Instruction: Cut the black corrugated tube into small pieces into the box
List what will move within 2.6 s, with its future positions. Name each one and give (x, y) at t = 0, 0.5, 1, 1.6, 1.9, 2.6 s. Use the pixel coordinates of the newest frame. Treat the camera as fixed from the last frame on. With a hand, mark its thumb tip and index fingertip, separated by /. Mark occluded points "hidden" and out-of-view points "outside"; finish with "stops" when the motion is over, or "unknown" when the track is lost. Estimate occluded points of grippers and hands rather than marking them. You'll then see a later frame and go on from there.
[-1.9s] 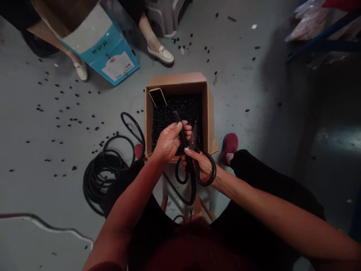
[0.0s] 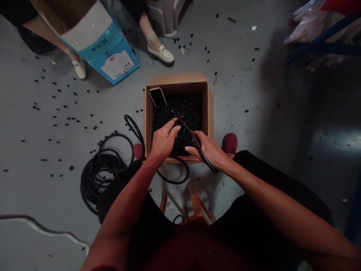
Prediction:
large black-handled scissors: (196, 140) (196, 141) (197, 142) (196, 142) (196, 144) (206, 150)
black corrugated tube: (107, 172) (108, 172) (108, 172) (108, 172) (108, 173) (91, 196)
left hand: (178, 127)/(178, 119) (179, 128)/(181, 120) (179, 129)/(182, 122) (179, 131)/(180, 124) (179, 133)/(180, 129) (186, 148)/(185, 141)
right hand: (187, 149)/(190, 137) (186, 148)/(189, 137) (188, 145)/(189, 141) (193, 145)/(192, 143) (194, 146)/(193, 145) (199, 150)/(201, 152)

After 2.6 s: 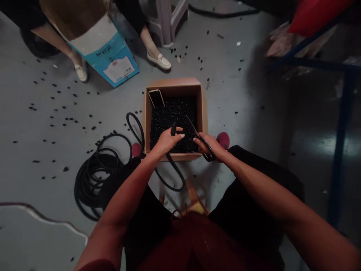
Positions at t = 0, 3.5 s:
large black-handled scissors: (201, 139) (139, 124)
black corrugated tube: (102, 173) (97, 128)
brown cardboard box of black pieces: (175, 120) (165, 105)
left hand: (184, 135)/(183, 130) (142, 122)/(142, 125)
right hand: (195, 140)/(197, 142) (194, 116)/(200, 113)

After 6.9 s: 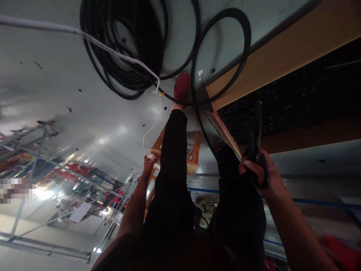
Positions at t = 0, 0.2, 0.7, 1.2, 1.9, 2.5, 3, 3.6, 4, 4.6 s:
large black-handled scissors: (258, 149) (268, 158) (307, 224) outside outside outside hidden outside hidden hidden
black corrugated tube: (135, 45) (131, 31) outside hidden hidden hidden hidden hidden hidden hidden
white power bank with cable: (152, 159) (150, 158) (120, 193) outside outside outside outside hidden hidden hidden
left hand: (157, 157)/(152, 154) (152, 154)/(144, 148) (133, 196)/(126, 169) outside/(103, 236) unknown
right hand: (245, 161)/(250, 152) (251, 171)/(257, 158) (280, 237)/(284, 208) outside outside outside unknown

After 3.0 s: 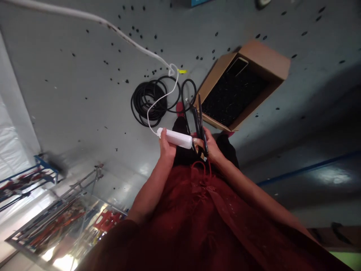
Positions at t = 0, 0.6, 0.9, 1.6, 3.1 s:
large black-handled scissors: (202, 130) (202, 131) (216, 123) (219, 132) hidden
black corrugated tube: (155, 102) (162, 100) (165, 97) (176, 93) hidden
white power bank with cable: (164, 156) (180, 138) (188, 135) (187, 147) (221, 102)
right hand: (193, 141)/(199, 127) (195, 143)/(200, 128) (207, 140)/(211, 122) (214, 144)/(214, 129) unknown

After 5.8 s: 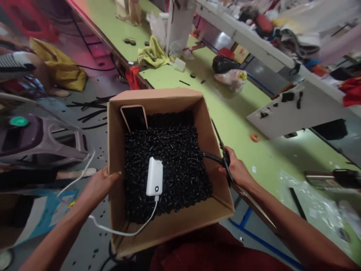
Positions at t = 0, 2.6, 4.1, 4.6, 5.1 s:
large black-handled scissors: (225, 154) hidden (248, 130) (248, 138) (247, 139)
black corrugated tube: (212, 157) (266, 173) (225, 146) (238, 148) (239, 147)
brown cardboard box of black pieces: (166, 167) (212, 120) stops
left hand: (118, 174)/(119, 176) (264, 145)/(260, 139) (239, 117)/(236, 120) (241, 123)/(236, 130) (239, 123)/(234, 130)

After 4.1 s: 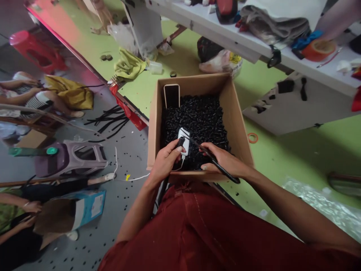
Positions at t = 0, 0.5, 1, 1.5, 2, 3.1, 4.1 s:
large black-handled scissors: (208, 154) (214, 159) (213, 159) (217, 155) (216, 145) (214, 148) (213, 148)
black corrugated tube: (162, 188) (179, 187) (180, 185) (187, 181) (183, 176) (183, 181) (183, 180)
left hand: (184, 149)/(188, 148) (194, 149)/(195, 154) (195, 149)/(194, 154) (201, 144)/(200, 151) (203, 141)/(202, 139) (201, 136)/(201, 139) (204, 138)/(202, 142)
right hand: (201, 167)/(198, 148) (206, 170)/(202, 154) (206, 164)/(202, 156) (218, 159)/(211, 155) (215, 150)/(210, 148) (207, 154)/(203, 142) (211, 150)/(208, 148)

